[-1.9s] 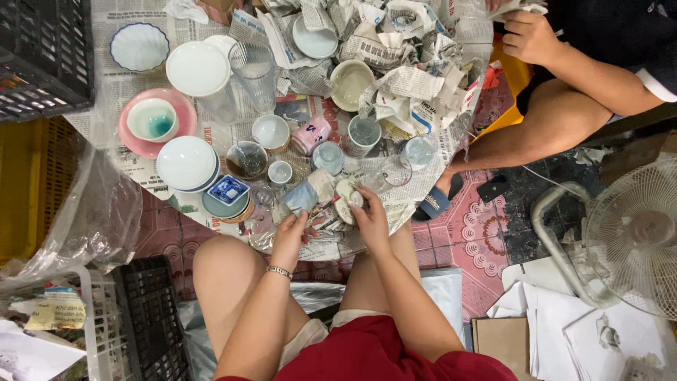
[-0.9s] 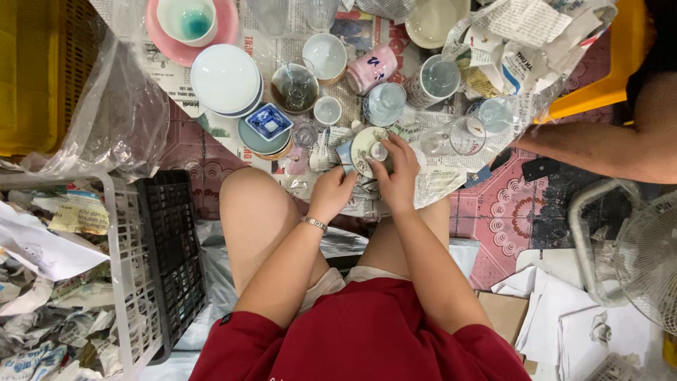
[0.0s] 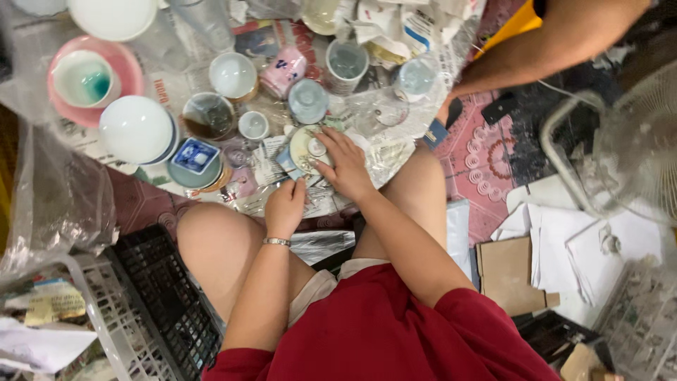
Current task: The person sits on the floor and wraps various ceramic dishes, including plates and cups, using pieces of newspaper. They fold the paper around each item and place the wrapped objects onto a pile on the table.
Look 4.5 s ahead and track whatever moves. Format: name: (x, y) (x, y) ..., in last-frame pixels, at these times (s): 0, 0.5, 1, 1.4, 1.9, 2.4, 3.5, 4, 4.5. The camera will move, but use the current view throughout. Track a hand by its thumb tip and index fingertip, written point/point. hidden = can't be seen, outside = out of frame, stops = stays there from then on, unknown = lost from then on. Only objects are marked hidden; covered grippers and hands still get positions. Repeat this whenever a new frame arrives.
newspaper sheet with blue headline: (400, 21) (400, 21) (400, 21) (400, 21) (400, 21) (400, 21) outside (301, 167) (274, 190)
left hand: (302, 179)/(302, 196) (302, 185)/(298, 199) (312, 238)/(304, 235) (312, 237)/(303, 228) (312, 238)/(303, 229) (315, 243)/(306, 229) (318, 241)/(308, 229) (292, 212)/(299, 195) (267, 207)/(275, 191)
right hand: (315, 165)/(319, 133) (343, 175)/(350, 145) (327, 210)/(334, 206) (325, 206)/(328, 203) (324, 207)/(329, 204) (362, 156)/(366, 153) (400, 43)/(399, 27) (362, 206)/(354, 197) (323, 270)/(313, 236)

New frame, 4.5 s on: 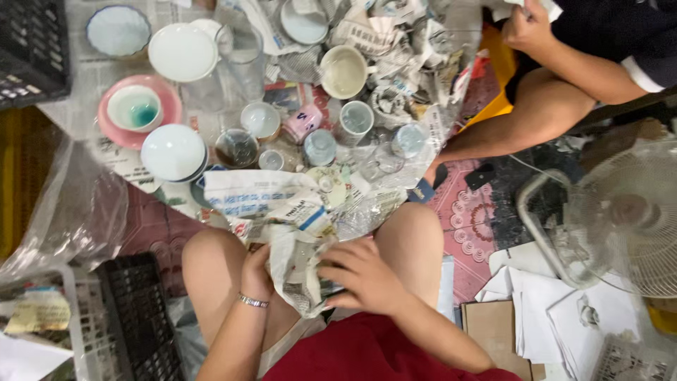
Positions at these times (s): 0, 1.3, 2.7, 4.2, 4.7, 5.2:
white saucer with colorful motifs: hidden (289, 255) outside outside outside (242, 311)
newspaper sheet with blue headline: (284, 228) (250, 236) outside outside outside (180, 372)
left hand: (269, 247)/(278, 233) (253, 254)/(267, 240) outside outside outside/(159, 378) outside
right hand: (325, 305)/(319, 271) (314, 253)/(316, 223) (233, 354)/(222, 339) (239, 327)/(233, 321) (238, 332)/(232, 327) (281, 288)/(273, 283)

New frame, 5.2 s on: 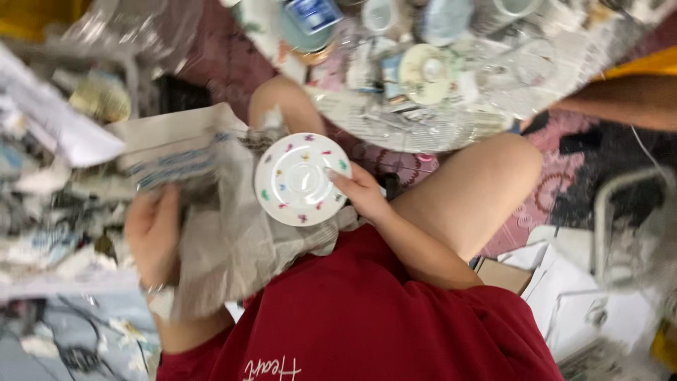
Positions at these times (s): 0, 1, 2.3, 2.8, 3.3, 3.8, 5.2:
white saucer with colorful motifs: (303, 179) (540, 65) (539, 87) (521, 91) stops
newspaper sheet with blue headline: (222, 206) (272, 187) (277, 186) (331, 185) (419, 197) (438, 176) (388, 151)
left hand: (172, 198)/(175, 199) (263, 156)/(272, 143) (265, 152)/(272, 136) (291, 134)/(298, 117) (401, 171)/(437, 173) (430, 192)/(426, 144) (265, 208)/(257, 202)
right hand: (334, 178)/(328, 169) (547, 95)/(552, 80) (540, 103)/(543, 104) (487, 151)/(487, 141) (426, 185)/(409, 158) (446, 175)/(428, 150) (440, 160)/(419, 146)

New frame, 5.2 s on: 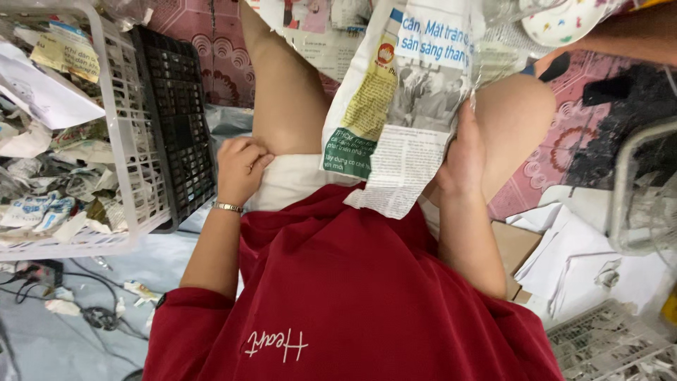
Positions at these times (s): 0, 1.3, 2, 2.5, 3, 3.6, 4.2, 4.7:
newspaper sheet with blue headline: (407, 95) (393, 83) (454, 93) (454, 89) (442, 83) (413, 91) (430, 99) (413, 95)
left hand: (273, 160)/(264, 154) (369, 120)/(364, 86) (385, 152)/(392, 137) (373, 150)/(373, 117) (360, 145)/(361, 133) (344, 164)/(352, 142) (321, 131)/(333, 84) (367, 123)/(361, 69)
right hand: (469, 105)/(445, 89) (422, 120)/(443, 89) (503, 108)/(497, 82) (520, 92)/(515, 79) (508, 104)/(512, 85) (442, 117)/(449, 94) (438, 154)/(443, 122) (420, 143)/(423, 117)

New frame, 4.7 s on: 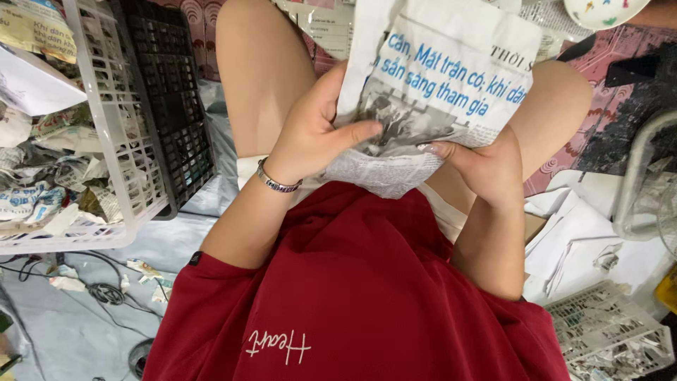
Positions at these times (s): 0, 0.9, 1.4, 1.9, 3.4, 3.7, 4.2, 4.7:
newspaper sheet with blue headline: (428, 95) (440, 90) (429, 93) (440, 102) (443, 61) (401, 77) (440, 80) (449, 64)
left hand: (377, 125)/(373, 66) (380, 118)/(383, 98) (394, 105)/(392, 82) (390, 108)/(390, 74) (307, 77)/(271, 6) (351, 118)/(350, 70) (354, 129)/(358, 93) (261, 117)/(258, 101)
right hand: (431, 146)/(436, 118) (485, 100)/(487, 79) (455, 111)/(471, 93) (502, 87)/(515, 79) (473, 98)/(471, 85) (435, 121)/(433, 104) (448, 100)/(461, 85) (458, 100)/(468, 83)

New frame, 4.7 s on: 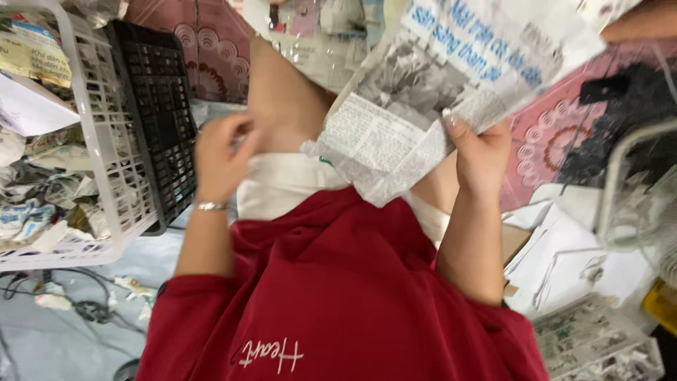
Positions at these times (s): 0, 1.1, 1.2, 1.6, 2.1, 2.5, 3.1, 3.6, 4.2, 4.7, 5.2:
newspaper sheet with blue headline: (439, 85) (384, 120) (374, 112) (381, 114) (382, 110) (396, 123) (373, 165) (364, 150) (219, 195) (218, 201) (204, 166)
left hand: (264, 139)/(262, 124) (331, 148)/(333, 129) (336, 139)/(338, 130) (340, 141)/(348, 132) (341, 149)/(351, 137) (331, 137)/(343, 121) (337, 147)/(341, 107) (322, 146)/(321, 108) (208, 231)/(191, 220) (177, 226)/(157, 215) (189, 213)/(193, 204)
right hand: (449, 117)/(457, 102) (419, 153)/(426, 134) (430, 177)/(448, 155) (453, 189)/(455, 185) (435, 165)/(438, 122) (422, 148)/(425, 137) (406, 148)/(425, 119) (387, 164)/(393, 130) (248, 182)/(248, 176) (250, 182)/(241, 174) (235, 169)/(224, 154)

